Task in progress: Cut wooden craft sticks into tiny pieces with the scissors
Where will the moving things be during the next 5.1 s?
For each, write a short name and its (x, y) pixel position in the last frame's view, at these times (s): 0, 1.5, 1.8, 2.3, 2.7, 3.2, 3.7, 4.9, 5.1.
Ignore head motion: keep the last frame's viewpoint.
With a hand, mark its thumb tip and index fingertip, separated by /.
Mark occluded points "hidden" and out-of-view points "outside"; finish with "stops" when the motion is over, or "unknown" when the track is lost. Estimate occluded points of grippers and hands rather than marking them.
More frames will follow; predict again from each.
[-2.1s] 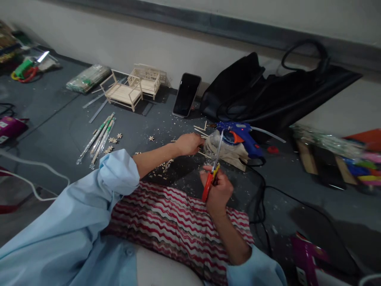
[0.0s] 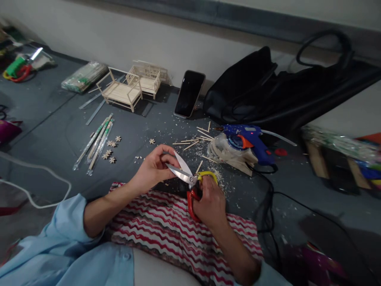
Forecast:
left hand: (181, 173)/(175, 155) (180, 176)/(185, 178) (179, 176)/(187, 177) (179, 174)/(186, 178) (179, 171)/(179, 177) (181, 166)/(182, 174) (181, 171)/(177, 181) (183, 172)/(178, 181) (181, 168)/(179, 177)

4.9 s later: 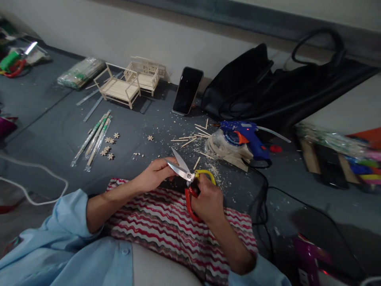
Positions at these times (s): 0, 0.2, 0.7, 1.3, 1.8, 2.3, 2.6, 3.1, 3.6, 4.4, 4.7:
scissors with red and yellow handles: (190, 179) (193, 176) (193, 176) (191, 176) (192, 177) (199, 175) (191, 175) (191, 176) (198, 172) stops
left hand: (181, 167)/(176, 176) (179, 163)/(177, 173) (178, 161)/(178, 165) (179, 166)/(177, 168) (177, 166)/(178, 168) (178, 162)/(178, 163) (176, 164)/(177, 162) (175, 164)/(176, 164) (165, 156)/(166, 158) (150, 154)/(152, 157) (164, 165)/(163, 166)
right hand: (192, 186)/(193, 181) (197, 183)/(196, 181) (196, 184)/(197, 181) (194, 185)/(197, 183) (194, 185)/(196, 182) (199, 180)/(199, 179) (193, 182)/(196, 181) (193, 184)/(195, 183) (200, 179)/(199, 180) stops

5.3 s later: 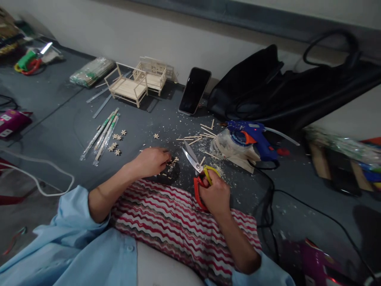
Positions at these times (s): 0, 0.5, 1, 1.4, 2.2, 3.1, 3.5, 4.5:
scissors with red and yellow handles: (199, 170) (199, 174) (196, 174) (195, 173) (196, 173) (194, 177) (205, 174) (196, 176)
left hand: (164, 161)/(166, 162) (182, 159)/(181, 158) (183, 158)/(181, 156) (182, 158)/(180, 156) (182, 163)/(177, 144) (182, 166)/(178, 135) (184, 162)/(180, 138) (182, 167)/(183, 142)
right hand: (202, 179)/(199, 175) (201, 182)/(201, 179) (199, 181)/(202, 182) (196, 181)/(202, 183) (196, 181)/(200, 179) (197, 185)/(198, 180) (205, 180)/(206, 182) (199, 184)/(200, 181)

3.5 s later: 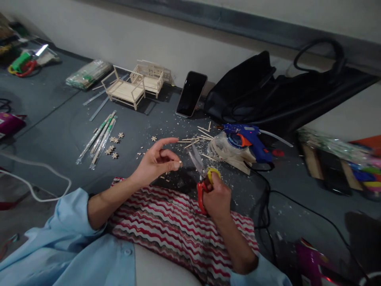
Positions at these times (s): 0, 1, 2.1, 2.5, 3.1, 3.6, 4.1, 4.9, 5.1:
scissors with red and yellow handles: (202, 176) (193, 179) (194, 178) (193, 179) (192, 180) (191, 180) (191, 180) (196, 177) (194, 177)
left hand: (181, 165)/(177, 141) (179, 170)/(181, 144) (179, 165)/(181, 140) (179, 168)/(182, 141) (178, 169)/(182, 142) (179, 168)/(182, 141) (177, 173)/(182, 143) (177, 163)/(182, 141) (178, 165)/(184, 143)
right hand: (202, 182)/(204, 184) (196, 186)/(198, 183) (196, 186)/(200, 186) (195, 188)/(198, 186) (196, 189)/(197, 187) (194, 190)/(194, 185) (192, 189)/(192, 182) (197, 185)/(199, 182) (195, 185)/(199, 184)

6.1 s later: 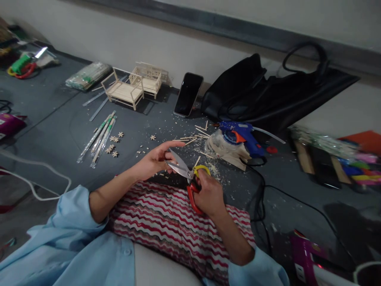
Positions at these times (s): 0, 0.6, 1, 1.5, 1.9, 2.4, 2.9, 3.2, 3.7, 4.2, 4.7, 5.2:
scissors with red and yellow handles: (190, 176) (195, 174) (201, 168) (198, 167) (197, 167) (197, 167) (197, 166) (196, 167) (196, 167) (197, 169) (193, 172) (191, 173)
left hand: (176, 168)/(183, 145) (176, 160)/(183, 141) (148, 147)/(153, 149) (144, 152)/(144, 154) (155, 156)/(154, 159) (154, 157)/(152, 159) (158, 154)/(158, 154) (166, 153)/(167, 153) (173, 161)/(173, 162) (173, 159)/(176, 160) (179, 155)/(176, 153) (177, 158)/(175, 148)
right hand: (193, 184)/(194, 181) (196, 180)/(196, 179) (201, 175)/(199, 173) (199, 176)/(198, 174) (198, 176)/(197, 174) (199, 177)/(196, 173) (198, 177)/(196, 173) (199, 176)/(196, 173) (198, 176)/(196, 174) (199, 178)/(196, 175) (196, 179)/(200, 182) (196, 180)/(199, 182)

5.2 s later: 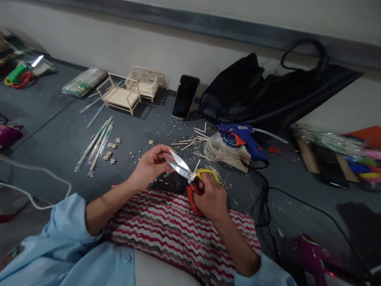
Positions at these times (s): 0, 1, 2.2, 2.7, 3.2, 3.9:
scissors with red and yellow handles: (191, 177) (190, 177) (191, 176) (202, 174) (198, 175) (192, 175)
left hand: (175, 164)/(173, 153) (169, 168)/(170, 138) (175, 167)/(173, 141) (174, 160)/(174, 157) (174, 160)/(172, 156) (174, 162)/(170, 152)
right hand: (196, 185)/(199, 187) (194, 184)/(195, 178) (197, 182)/(197, 181) (200, 178)/(200, 178) (198, 180)/(199, 182) (195, 182)/(197, 181)

